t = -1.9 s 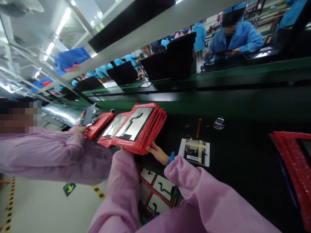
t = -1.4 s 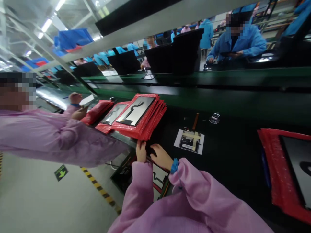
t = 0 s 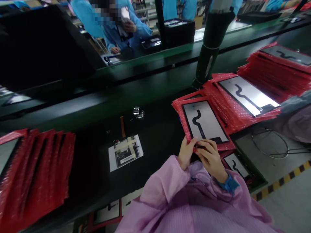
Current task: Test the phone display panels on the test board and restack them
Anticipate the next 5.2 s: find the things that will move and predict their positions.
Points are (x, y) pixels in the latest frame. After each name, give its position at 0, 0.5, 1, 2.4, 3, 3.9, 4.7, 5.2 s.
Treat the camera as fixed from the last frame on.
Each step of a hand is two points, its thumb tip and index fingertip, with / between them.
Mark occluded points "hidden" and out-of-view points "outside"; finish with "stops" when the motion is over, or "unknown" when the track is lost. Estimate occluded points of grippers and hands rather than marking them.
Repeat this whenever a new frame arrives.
display panel with black flex cable: (204, 123) (204, 122) (169, 140) (162, 137) stops
red bubble-wrap sleeve: (203, 126) (203, 125) (168, 144) (161, 139) stops
orange test ribbon cable: (122, 127) (122, 127) (122, 127) (117, 121) (112, 126) (123, 131) (130, 138) (134, 141)
left hand: (199, 136)/(196, 137) (197, 135)/(193, 128) (159, 160)/(156, 156) (119, 123)/(114, 119) (111, 124)/(120, 125) (125, 129)/(129, 132) (133, 137)/(134, 141) (138, 141)/(137, 145)
right hand: (198, 151)/(194, 152) (210, 155)/(225, 145) (192, 155)/(191, 150) (155, 142)/(155, 126) (150, 145)/(148, 127) (148, 149)/(147, 130) (139, 146)/(147, 145) (139, 141)/(143, 144)

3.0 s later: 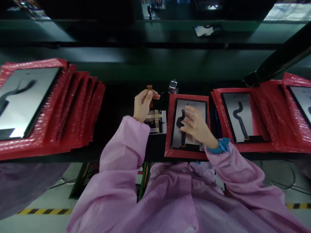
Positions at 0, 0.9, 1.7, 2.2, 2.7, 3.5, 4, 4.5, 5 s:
orange test ribbon cable: (150, 93) (157, 103) (160, 112) (162, 117) (162, 117) hidden hidden (158, 115) (158, 115)
left hand: (152, 89)/(157, 94) (162, 101)/(163, 106) (165, 113)/(164, 117) (167, 118)/(164, 122) (167, 120)/(164, 123) (167, 121)/(165, 123) (168, 121)/(168, 123) (146, 106)/(149, 109) (159, 129)/(160, 122)
right hand: (180, 128)/(184, 108) (177, 131)/(181, 111) (170, 124)/(175, 126) (170, 119)/(171, 124) (170, 121)/(171, 124) (169, 122)/(170, 125) (169, 122)/(170, 124) (178, 112)/(172, 113) (190, 105)/(183, 107)

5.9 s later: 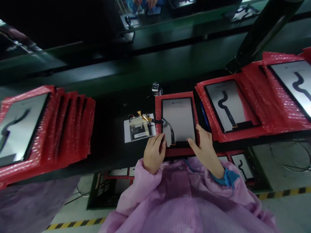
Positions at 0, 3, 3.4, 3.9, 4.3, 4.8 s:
display panel with black flex cable: (178, 122) (163, 114) (163, 114) (162, 113) (161, 113) (158, 114)
clear protective film: hidden (164, 113) (163, 112) (162, 111) (160, 110) (158, 107)
left hand: (164, 141)/(166, 134) (136, 128)/(145, 116) (136, 128)/(143, 114) unknown
right hand: (189, 138)/(195, 125) (189, 84)/(186, 78) (193, 79)/(192, 85) unknown

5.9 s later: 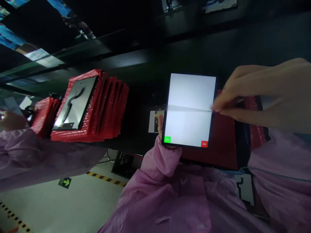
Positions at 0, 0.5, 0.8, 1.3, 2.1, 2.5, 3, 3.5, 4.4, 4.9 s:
display panel with black flex cable: (190, 110) (193, 110) (193, 109) (193, 112) (195, 112) (206, 117) (207, 117) (207, 117) (230, 114) (207, 121)
clear protective film: (192, 123) (223, 127) (220, 129) (223, 130) (197, 112) hidden hidden hidden hidden hidden
left hand: (160, 113)/(181, 106) (162, 114)/(180, 107) (161, 114)/(182, 108) (163, 120)/(186, 111) (164, 122)/(184, 111) (216, 128)/(213, 104) (171, 130)/(172, 122) (171, 130)/(175, 122) (186, 141)/(188, 129) (183, 139)/(187, 126)
right hand: (223, 109)/(216, 105) (240, 90)/(247, 92) (246, 81)/(244, 86) (239, 83)/(237, 86) (200, 84)/(197, 64) (205, 69)/(207, 76) (210, 79)/(216, 77) (211, 80)/(216, 77) (262, 72)/(262, 45) (225, 97)/(227, 86)

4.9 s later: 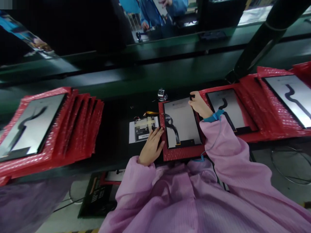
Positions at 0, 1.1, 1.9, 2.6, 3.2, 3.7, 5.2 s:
display panel with black flex cable: (182, 123) (181, 124) (181, 124) (181, 124) (181, 124) (182, 124) (201, 129)
red bubble-wrap sleeve: (181, 129) (181, 129) (181, 129) (181, 129) (181, 129) (181, 129) (173, 138)
orange test ribbon cable: (151, 113) (156, 118) (157, 119) (156, 120) (156, 119) (152, 105) (152, 105)
left hand: (164, 141)/(165, 129) (159, 118)/(157, 114) (157, 118)/(159, 119) (156, 118)/(156, 120) (156, 117)/(157, 120) (140, 113)/(138, 106) (161, 138)/(161, 124)
right hand: (190, 102)/(189, 94) (167, 118)/(165, 120) (160, 122)/(160, 121) (160, 121)/(159, 124) (159, 120)/(160, 123) (176, 98)/(175, 101) (189, 94)/(197, 93)

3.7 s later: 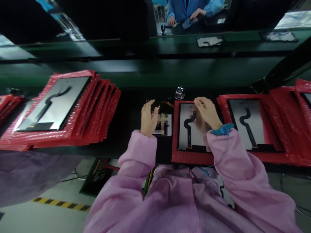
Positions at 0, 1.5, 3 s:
display panel with black flex cable: (194, 127) (216, 137) (180, 142)
red bubble-wrap sleeve: (194, 131) (189, 141) (182, 148)
left hand: (157, 109)/(155, 102) (179, 140)/(176, 124) (168, 156)/(164, 146)
right hand: (196, 100)/(193, 103) (215, 99)/(223, 99) (196, 109)/(195, 111)

